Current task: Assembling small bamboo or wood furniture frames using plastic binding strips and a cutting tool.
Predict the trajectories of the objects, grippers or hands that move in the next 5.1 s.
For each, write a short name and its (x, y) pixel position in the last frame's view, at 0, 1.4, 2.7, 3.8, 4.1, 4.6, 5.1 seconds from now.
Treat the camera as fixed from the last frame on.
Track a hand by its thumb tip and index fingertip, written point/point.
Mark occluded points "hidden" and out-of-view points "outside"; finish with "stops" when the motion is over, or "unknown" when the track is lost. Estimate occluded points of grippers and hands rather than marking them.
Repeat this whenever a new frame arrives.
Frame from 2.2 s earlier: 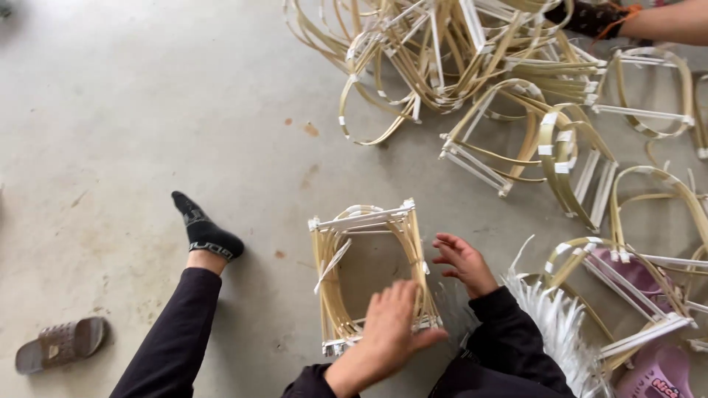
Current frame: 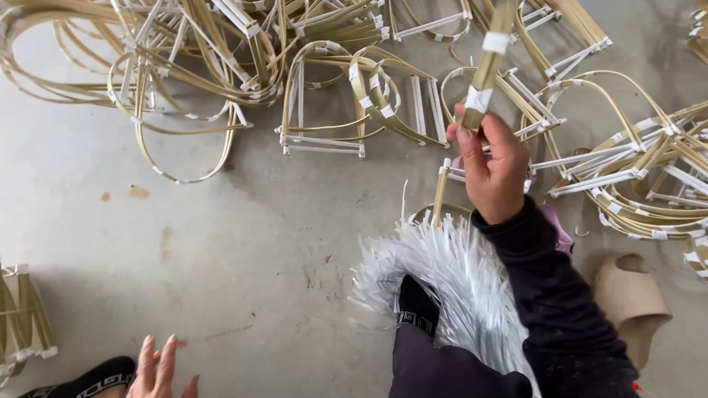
clear plastic binding strips: hidden (248, 265) (318, 273) (272, 288) stops
U-shaped bamboo frame: (492, 55) (529, 22) (529, 22) hidden hidden hidden hidden
U-shaped bamboo frame: (393, 97) (393, 97) (395, 67) (292, 295) (285, 279) (278, 273) (286, 275)
U-shaped bamboo frame: hidden hidden (386, 104) (386, 104) (386, 104) (383, 83) (292, 280)
left hand: (196, 376)/(172, 343) (341, 328)/(271, 255) (262, 330)/(262, 329) (242, 321)/(243, 315) (243, 319)/(236, 308) (261, 325)/(243, 312) (260, 309)/(241, 305)
right hand: (464, 126)/(460, 109) (244, 238)/(239, 240) (430, 140)/(430, 124) (280, 231)/(272, 225) (315, 167)/(307, 140) (366, 146)/(363, 143) (333, 246)/(313, 226)

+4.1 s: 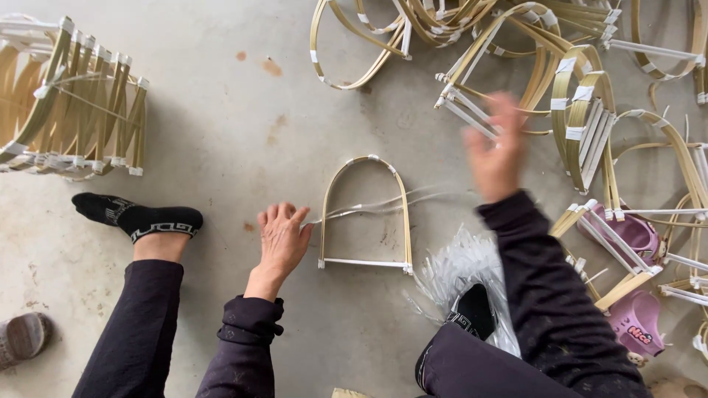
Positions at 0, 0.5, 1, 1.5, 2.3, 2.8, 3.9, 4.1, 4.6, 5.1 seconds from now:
U-shaped bamboo frame: (575, 116) (625, 93) (366, 220) (355, 202) hidden hidden hidden hidden hidden hidden
U-shaped bamboo frame: (592, 127) (592, 127) (592, 127) outside (363, 209) (362, 207) hidden hidden hidden hidden
U-shaped bamboo frame: (498, 69) (498, 69) (498, 69) (498, 69) (522, 79) (541, 75) (361, 196) (359, 206) (351, 221) (354, 217)
left hand: (312, 226)/(311, 214) (320, 241)/(312, 220) (327, 227)/(311, 213) (333, 232)/(314, 213) (325, 227)/(315, 204) (324, 234)/(310, 209) (304, 223)/(300, 207) (325, 219)/(310, 202) (320, 215)/(307, 197) (315, 218)/(296, 199)
right hand: (473, 135)/(492, 104) (552, 145)/(549, 141) (436, 215)/(438, 188) (583, 159)/(591, 159) (502, 104)/(505, 94) (532, 113)/(536, 107) (419, 204)/(411, 196) (410, 214)/(416, 199) (390, 222)/(394, 201) (463, 182)/(484, 157)

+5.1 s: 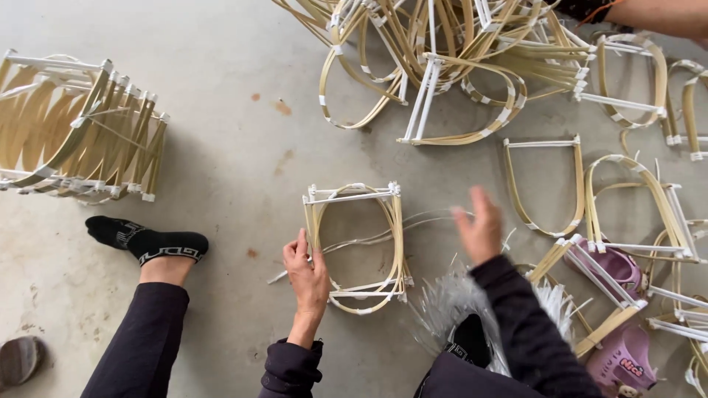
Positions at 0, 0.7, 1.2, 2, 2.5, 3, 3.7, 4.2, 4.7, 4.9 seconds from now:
U-shaped bamboo frame: (544, 185) (371, 237) (365, 247) hidden hidden hidden hidden hidden hidden hidden
U-shaped bamboo frame: (465, 102) (465, 102) (460, 109) (361, 271) (360, 245) (358, 238) hidden hidden hidden hidden
U-shaped bamboo frame: (472, 104) (472, 104) (472, 104) (472, 104) (466, 105) (441, 148) (370, 238) (375, 236) hidden hidden
U-shaped bamboo frame: (583, 293) (583, 293) (583, 293) (583, 293) (583, 293) (583, 293) (562, 307) (627, 242) (433, 215) (419, 206)
U-shaped bamboo frame: hidden hidden hidden hidden hidden hidden (551, 311) (607, 246) (394, 213) (360, 216)
left hand: (318, 247)/(300, 229) (306, 242)/(304, 229) (320, 257)/(311, 235) (284, 257)/(289, 231) (318, 257)/(299, 233) (318, 258)/(305, 235) (307, 246)/(302, 228) (319, 253)/(313, 232) (375, 277)/(383, 247) (352, 277)/(360, 254)
right hand: (456, 215)/(474, 193) (434, 238)/(436, 233) (393, 140)/(408, 115) (405, 307)/(389, 291) (411, 142)/(426, 116) (445, 210)/(443, 195) (595, 320)/(621, 328) (702, 246)/outside (456, 145)/(457, 134) (439, 153)/(443, 123)

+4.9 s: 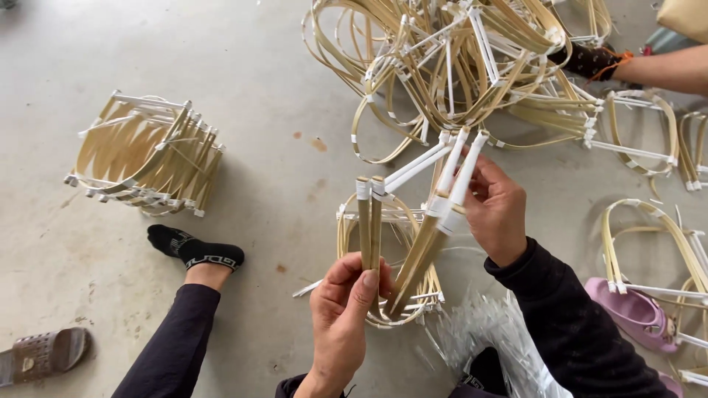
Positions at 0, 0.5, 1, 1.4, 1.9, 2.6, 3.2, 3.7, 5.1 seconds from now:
U-shaped bamboo frame: (431, 221) (394, 230) (409, 186) (398, 239) (379, 245) (382, 238) hidden hidden hidden
U-shaped bamboo frame: (382, 227) (376, 235) (269, 205) (137, 233) (313, 238) (384, 237) (374, 246) (384, 265) (374, 255)
U-shaped bamboo frame: hidden hidden hidden hidden hidden (586, 162) (586, 162) (586, 162) (531, 188)
left hand: (373, 276)/(380, 260) (316, 268)/(330, 248) (260, 261)/(265, 250) (136, 299)/(101, 283) (258, 264)/(256, 231) (324, 247)/(335, 236) (332, 265)/(316, 247) (344, 267)/(332, 242) (297, 278)/(294, 260)
right hand: (452, 183)/(455, 159) (449, 185)/(467, 161) (422, 236)/(408, 228) (449, 208)/(430, 217) (426, 235)/(429, 215) (432, 230)/(426, 219) (420, 269)/(429, 237) (416, 292)/(426, 249) (571, 202)/(578, 195)

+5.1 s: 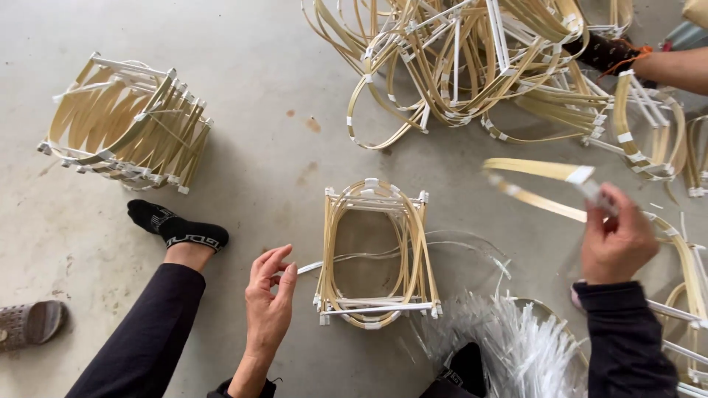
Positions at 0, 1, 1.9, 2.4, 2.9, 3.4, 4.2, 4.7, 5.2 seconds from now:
clear plastic binding strips: (376, 255) (376, 255) (376, 255) (376, 255) (376, 255) (376, 255) (376, 255) (390, 253) (333, 250)
U-shaped bamboo frame: (553, 190) (352, 253) (407, 292) (399, 259) (382, 248) (390, 248) (387, 244) (398, 252) (398, 252)
left hand: (293, 266)/(291, 247) (325, 269)/(322, 237) (341, 272)/(347, 242) (331, 264)/(332, 234) (339, 247)/(327, 221) (327, 249)/(350, 247) (320, 252)/(349, 254) (331, 261)/(333, 259) (288, 251)/(285, 248)
right hand: (590, 206)/(599, 199) (434, 249)/(472, 183) (437, 358)/(448, 288) (468, 269)/(468, 225) (447, 250)/(436, 220) (438, 252)/(422, 251) (429, 243)/(417, 238) (433, 191)/(424, 180) (380, 251)/(378, 243)

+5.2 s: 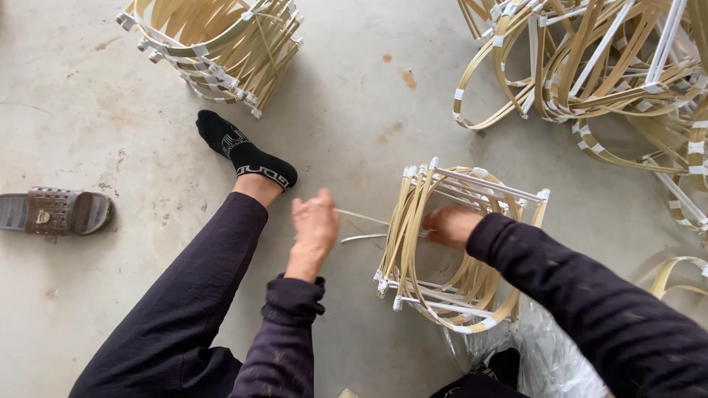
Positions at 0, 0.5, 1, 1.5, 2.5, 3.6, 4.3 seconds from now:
clear plastic binding strips: (376, 221) (375, 218) (409, 218) (421, 228) (417, 238) (432, 237) (416, 226)
left hand: (331, 209)/(329, 206) (347, 218)/(362, 207) (401, 222)/(405, 214) (394, 225)/(399, 216) (371, 225)/(376, 218) (429, 244)/(431, 236) (400, 241)/(406, 236)
right hand: (428, 238)/(424, 229) (413, 225)/(410, 216) (447, 248)/(430, 243) (452, 242)/(449, 233) (462, 244)/(469, 244) (426, 252)/(419, 234) (436, 222)/(432, 230)

